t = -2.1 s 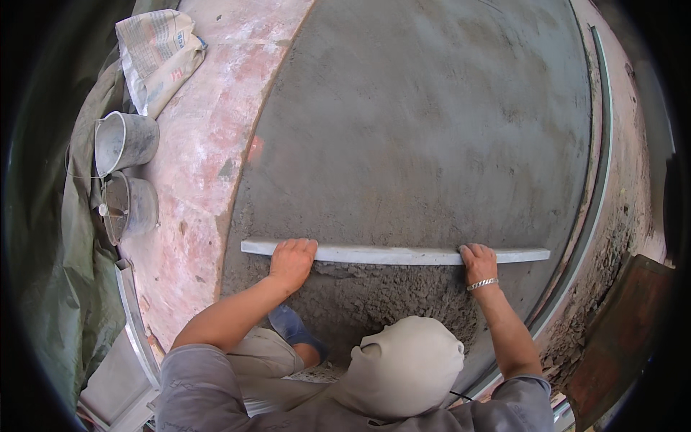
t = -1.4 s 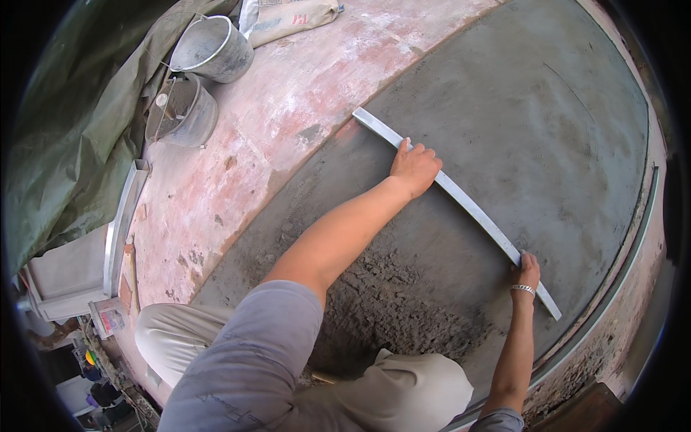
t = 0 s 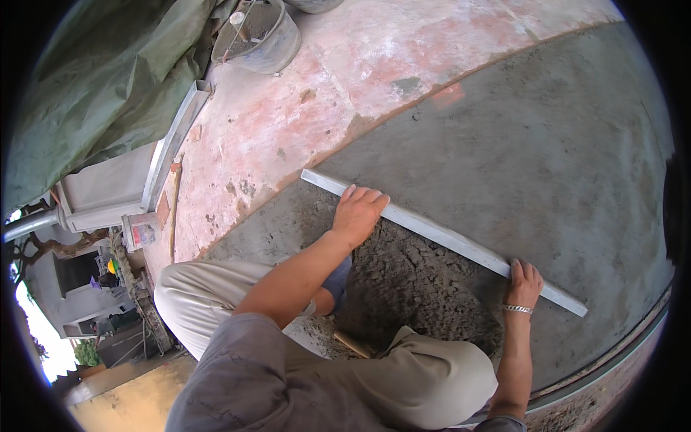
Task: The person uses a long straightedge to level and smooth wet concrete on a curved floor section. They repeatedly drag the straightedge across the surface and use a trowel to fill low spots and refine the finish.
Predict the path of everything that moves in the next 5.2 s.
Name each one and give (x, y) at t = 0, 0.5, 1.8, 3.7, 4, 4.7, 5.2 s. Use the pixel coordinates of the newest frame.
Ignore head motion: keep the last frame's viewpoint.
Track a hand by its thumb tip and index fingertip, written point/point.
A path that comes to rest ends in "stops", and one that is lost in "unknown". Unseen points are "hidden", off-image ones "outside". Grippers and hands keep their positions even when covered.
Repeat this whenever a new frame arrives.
short aluminium straightedge: (443, 235) (435, 241) (442, 228) (405, 211) (399, 217) (446, 88) (491, 57)
left hand: (376, 213)/(386, 199) (348, 227)/(354, 210) (386, 206)/(395, 197) (333, 214)/(335, 199) (310, 221)/(313, 206) (416, 117)/(408, 101) (483, 75)/(477, 57)
right hand: (515, 274)/(515, 261) (497, 255)/(494, 244) (525, 273)/(525, 257) (485, 213)/(477, 203) (447, 217)/(439, 209) (538, 260)/(550, 246) (431, 397)/(442, 396)

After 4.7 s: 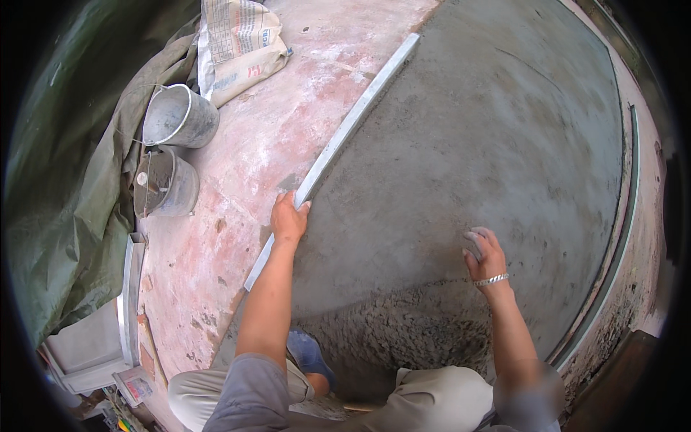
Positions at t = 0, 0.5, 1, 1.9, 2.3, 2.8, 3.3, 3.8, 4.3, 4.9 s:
short aluminium straightedge: (320, 167) (347, 117) (490, 157) (513, 266) (496, 293) (532, 211) (547, 232) (535, 260) (518, 290) (494, 321)
left hand: (307, 205)/(296, 195) (347, 137)/(336, 124) (482, 167)/(483, 150) (498, 268)/(513, 259) (479, 293)/(496, 287) (521, 217)/(530, 200) (537, 236)/(546, 223) (524, 263)/(536, 255) (506, 289)/(520, 283) (488, 315)/(502, 320)
right hand: (468, 253)/(470, 236) (465, 407)/(474, 401) (370, 425)/(376, 423) (364, 423)/(369, 421) (370, 422)/(375, 420) (358, 426)/(363, 425) (355, 428)/(360, 428) (365, 427)/(371, 426) (372, 424)/(379, 423) (374, 418)/(380, 417)

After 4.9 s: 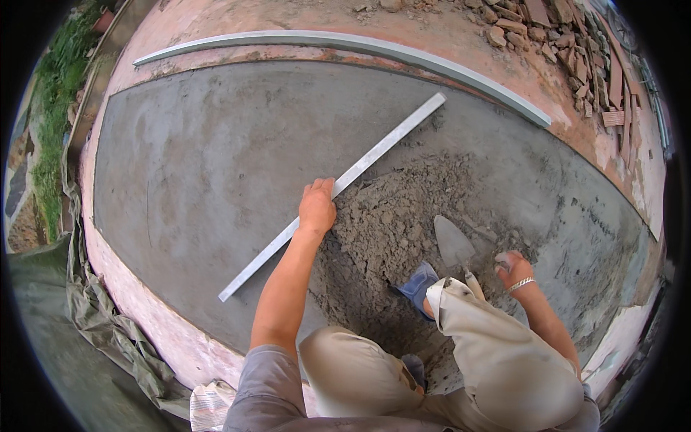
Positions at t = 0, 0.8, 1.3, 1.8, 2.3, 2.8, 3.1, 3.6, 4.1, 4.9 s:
short aluminium straightedge: (335, 189) (296, 215) (271, 227) (275, 231) stops
pointed trowel with wooden handle: (458, 251) (459, 256) (541, 266) (344, 297) (404, 286) (395, 258) (350, 235) (545, 276) (426, 204) (346, 335)
left hand: (330, 201)/(331, 180) (298, 232)/(288, 217) (279, 243)/(265, 239) stops
right hand: (499, 270)/(499, 260) (460, 287)/(470, 272) (531, 282)/(548, 270) (358, 304)/(369, 298) (404, 297)/(413, 299) (394, 275)/(396, 270) (352, 246)/(361, 248) (537, 278)/(534, 284) (424, 213)/(426, 218) (357, 347)/(366, 341)

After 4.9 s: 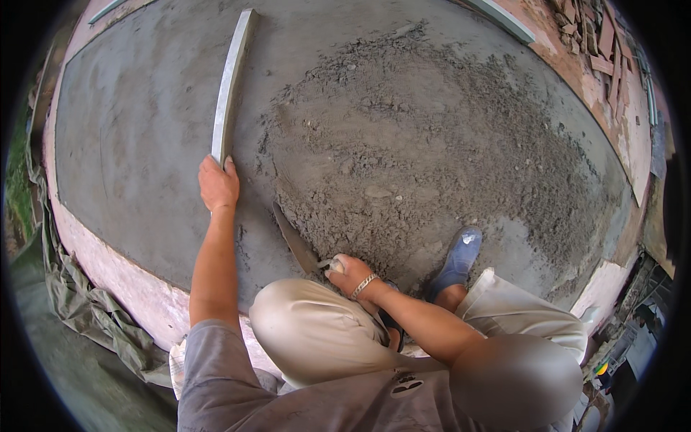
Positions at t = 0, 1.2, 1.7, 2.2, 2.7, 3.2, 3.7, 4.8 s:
pointed trowel with wooden handle: (308, 257) (335, 189) (493, 169) (324, 130) (516, 156) (527, 131) (513, 84) (489, 104)
right hand: (324, 275)/(335, 268) (337, 207)/(344, 208) (487, 177)/(488, 182) (332, 146)/(337, 150) (517, 167)/(516, 172) (520, 128)/(511, 134) (500, 89)/(495, 94) (489, 126)/(499, 131)

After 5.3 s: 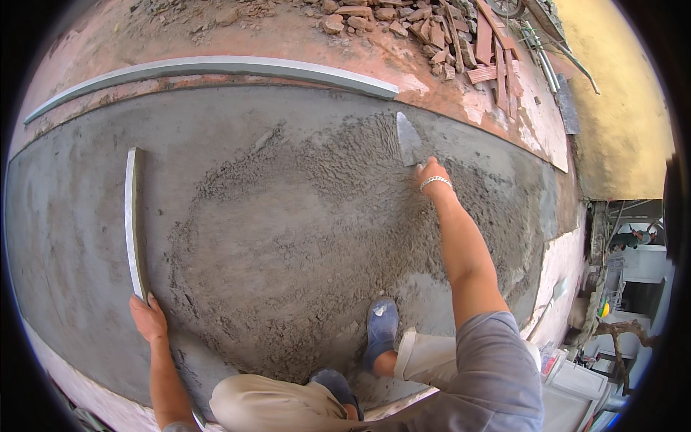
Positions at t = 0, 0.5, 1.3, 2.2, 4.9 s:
short aluminium straightedge: (138, 283) (142, 283) (143, 281) (140, 293) (170, 366)
pointed trowel with wooden handle: (411, 151) (431, 178) (275, 186) (468, 75) (246, 325)
left hand: (148, 296)/(137, 296) (153, 295)/(143, 296) (154, 294)/(142, 294) (158, 291)/(148, 292) (333, 193)/(304, 211)
right hand: (419, 166)/(430, 167) (428, 186)/(429, 197) (283, 198)/(288, 204) (496, 98)/(473, 110) (270, 313)/(256, 307)

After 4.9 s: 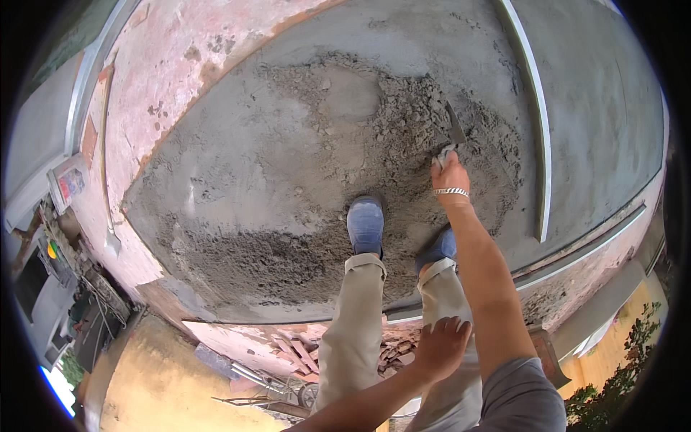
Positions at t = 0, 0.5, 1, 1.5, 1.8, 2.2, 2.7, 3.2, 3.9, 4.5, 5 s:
pointed trowel with wooden handle: (453, 137) (339, 144) (398, 95) (290, 152) (488, 152) (482, 158) (413, 170) (467, 187) (328, 196) (297, 231) (299, 226)
left hand: (455, 344)/(461, 327) (474, 345)/(477, 323) (493, 349)/(496, 331) (483, 333)/(485, 315) (479, 355)/(484, 334) (471, 356)/(473, 335) (443, 342)/(444, 317) (437, 351)/(443, 330) (480, 347)/(484, 330) (507, 340)/(513, 313) (513, 333)/(512, 293)
right hand: (435, 160)/(448, 161) (338, 176)/(353, 170) (371, 124)/(388, 126) (302, 180)/(312, 173) (459, 173)/(474, 175) (455, 179)/(469, 183) (397, 201)/(411, 196) (442, 206)/(453, 209) (335, 229)/(347, 219) (317, 247)/(320, 236) (315, 233)/(318, 219)

